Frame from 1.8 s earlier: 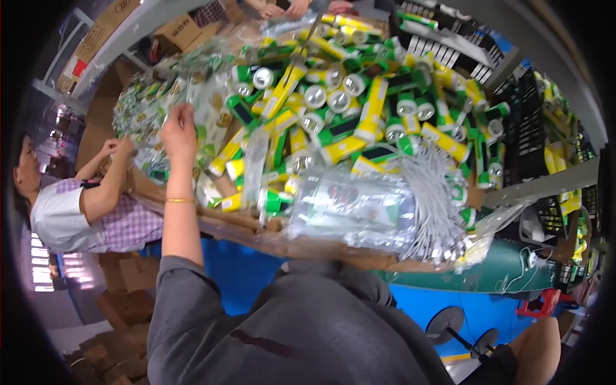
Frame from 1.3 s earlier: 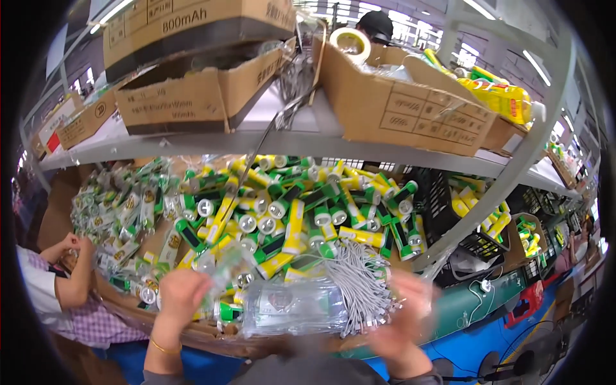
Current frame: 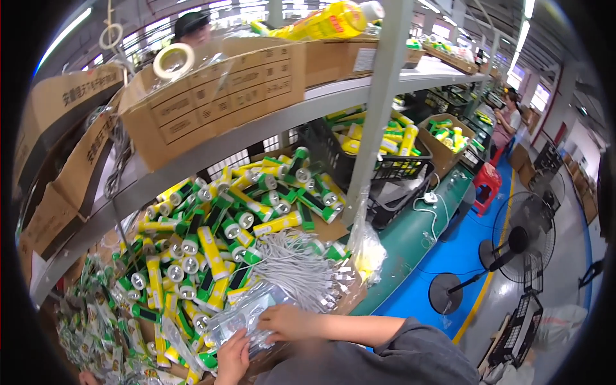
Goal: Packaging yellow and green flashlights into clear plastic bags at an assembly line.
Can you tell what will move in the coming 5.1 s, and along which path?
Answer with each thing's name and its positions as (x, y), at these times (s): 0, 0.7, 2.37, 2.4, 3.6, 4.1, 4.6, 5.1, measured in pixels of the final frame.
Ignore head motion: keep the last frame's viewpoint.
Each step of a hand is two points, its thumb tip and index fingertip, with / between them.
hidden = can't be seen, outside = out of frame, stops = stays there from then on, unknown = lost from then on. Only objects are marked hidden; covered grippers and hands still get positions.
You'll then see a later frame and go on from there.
yellow and green flashlight: (212, 253) (212, 253) (208, 263) (207, 263) (252, 322) (248, 323) (254, 318) (265, 297)
clear printed plastic bag: (245, 318) (246, 317) (247, 326) (247, 326) (247, 321) (247, 321) (257, 317) (260, 300)
white USB cable: hidden hidden hidden hidden (262, 269) (244, 315) (268, 323) hidden
left hand: (253, 348)/(251, 340) (245, 339)/(243, 338) (230, 357)/(231, 353) (229, 356)/(231, 351) (247, 354)/(242, 340) (245, 345)/(229, 319) (244, 345)/(237, 322) (269, 311)/(267, 307)
right hand: (268, 336)/(266, 329) (253, 334)/(249, 331) (197, 264)/(200, 259) (196, 265)/(199, 259) (242, 254)/(241, 253) (258, 308)/(257, 307) (284, 289)/(276, 274) (277, 308)/(274, 305)

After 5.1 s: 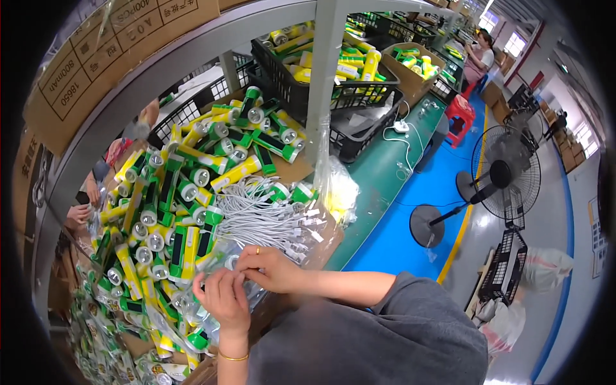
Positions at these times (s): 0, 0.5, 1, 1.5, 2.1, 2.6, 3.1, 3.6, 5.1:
yellow and green flashlight: (226, 265) (186, 315) hidden hidden hidden hidden hidden hidden hidden
clear printed plastic bag: (224, 267) (186, 315) hidden hidden hidden hidden hidden hidden hidden
clear printed plastic bag: hidden hidden (192, 253) (173, 276) (218, 281) (220, 288) (227, 284) (223, 284) (217, 290)
left hand: (237, 278)/(233, 274) (136, 336)/(144, 337) (223, 309)/(210, 296) (181, 303)/(138, 304) (227, 306)/(225, 298) (234, 312)/(235, 307) (229, 302)/(229, 296) (226, 308)/(224, 300) (205, 310)/(201, 303)
right hand: (245, 272)/(241, 270) (238, 282)/(226, 264) (227, 273)/(215, 258) (202, 261)/(200, 259) (246, 294)/(241, 291) (247, 306)/(242, 302) (246, 302)/(242, 295) (237, 300)/(237, 293) (173, 226)/(180, 210)

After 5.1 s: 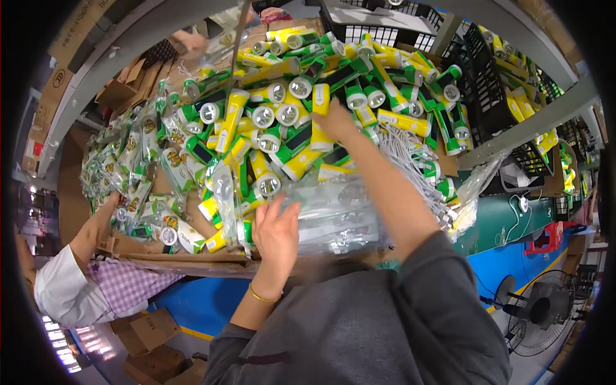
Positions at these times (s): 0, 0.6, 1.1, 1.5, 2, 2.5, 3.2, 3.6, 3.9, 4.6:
yellow and green flashlight: (321, 116) (309, 255) (348, 201) (331, 201) (333, 198) (324, 196) (325, 210) (341, 211) (334, 205) (333, 219)
clear printed plastic bag: (322, 207) (341, 202) (347, 207) (334, 210) (333, 205) (322, 200) (324, 215) (339, 212) (334, 207) (332, 218)
white USB cable: hidden hidden hidden hidden hidden hidden (288, 198) (326, 215) (332, 218) hidden
left hand: (292, 215)/(295, 207) (295, 221)/(302, 198) (299, 225)/(318, 198) (303, 227)/(308, 205) (301, 224)/(302, 198) (284, 223)/(288, 195) (289, 232)/(295, 196) (299, 235)/(307, 200) (290, 230)/(309, 210) (363, 215)/(357, 209)
right hand: (313, 116)/(328, 108) (324, 246)/(307, 227) (334, 183)/(339, 174) (346, 151)/(346, 150) (338, 156)/(337, 148) (378, 51)/(375, 51) (351, 194)/(347, 189) (375, 219)/(369, 216) (397, 209)/(382, 198) (383, 215)/(377, 212)

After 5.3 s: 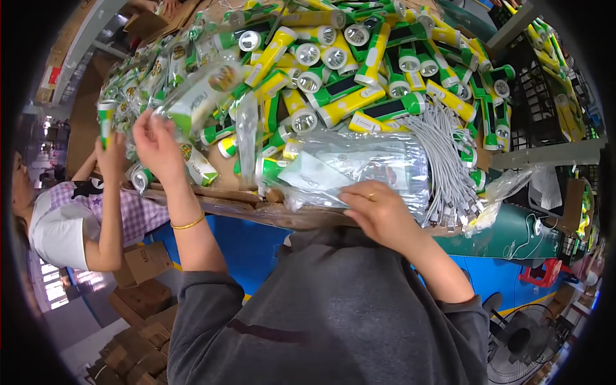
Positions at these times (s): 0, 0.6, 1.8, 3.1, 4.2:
yellow and green flashlight: (373, 53) (373, 53) (373, 53) (366, 184) (355, 182)
clear printed plastic bag: (318, 178) (368, 161) (373, 165) (362, 173) (356, 179)
left hand: (171, 116)/(169, 108) (352, 181)/(363, 172) (355, 186)/(353, 179) (338, 203)/(357, 165) (337, 194)/(345, 165)
right hand: (354, 213)/(345, 195) (395, 176)/(395, 165) (390, 195)/(384, 184) (385, 193)/(379, 166) (373, 145)/(360, 130)

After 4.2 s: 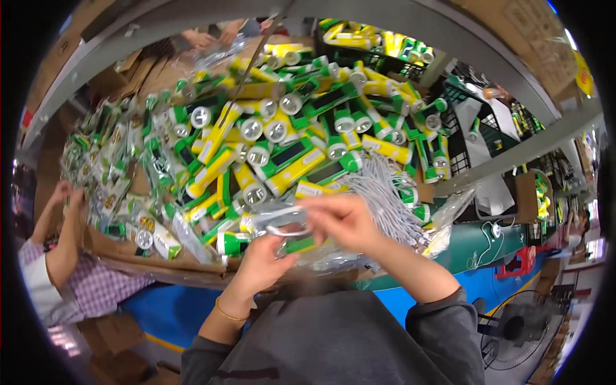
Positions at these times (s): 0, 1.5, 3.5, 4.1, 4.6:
yellow and green flashlight: (308, 243) (316, 211) hidden hidden hidden
clear printed plastic bag: (308, 241) (321, 218) hidden hidden hidden
left hand: (293, 256)/(296, 230) (319, 211)/(315, 204) (294, 237)/(293, 236) (321, 245)/(323, 239) (274, 245)/(276, 239)
right hand: (317, 214)/(304, 203) (344, 211)/(345, 205) (309, 236)/(311, 233) (355, 237)/(355, 226) (376, 223)/(376, 217)

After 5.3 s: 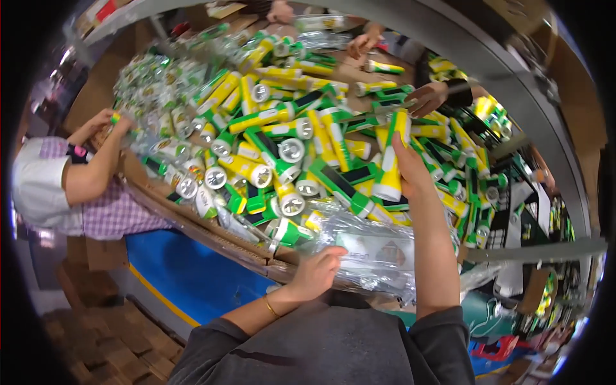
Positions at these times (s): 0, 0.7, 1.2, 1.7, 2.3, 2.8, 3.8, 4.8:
yellow and green flashlight: (393, 154) (421, 223) (390, 262) (382, 261) (384, 256) (385, 260) (364, 247) (378, 238)
clear printed plastic bag: (371, 250) (369, 252) (394, 257) (378, 256) (380, 256) (380, 260) (366, 245) (380, 241)
white USB cable: hidden hidden hidden (440, 248) (446, 180) (375, 272) (380, 231) (384, 253)
left hand: (334, 263)/(334, 265) (335, 265)/(345, 247) (344, 271)/(374, 255) (333, 273)/(357, 259) (357, 262)/(370, 238) (360, 271)/(372, 235) (336, 256)/(349, 220) (327, 248)/(353, 227)
right hand: (391, 136)/(382, 139) (422, 235)/(419, 200) (378, 275)/(383, 252) (438, 237)/(439, 235) (449, 226)/(455, 212) (415, 277)/(411, 276) (383, 275)/(383, 274) (414, 258)/(423, 237)

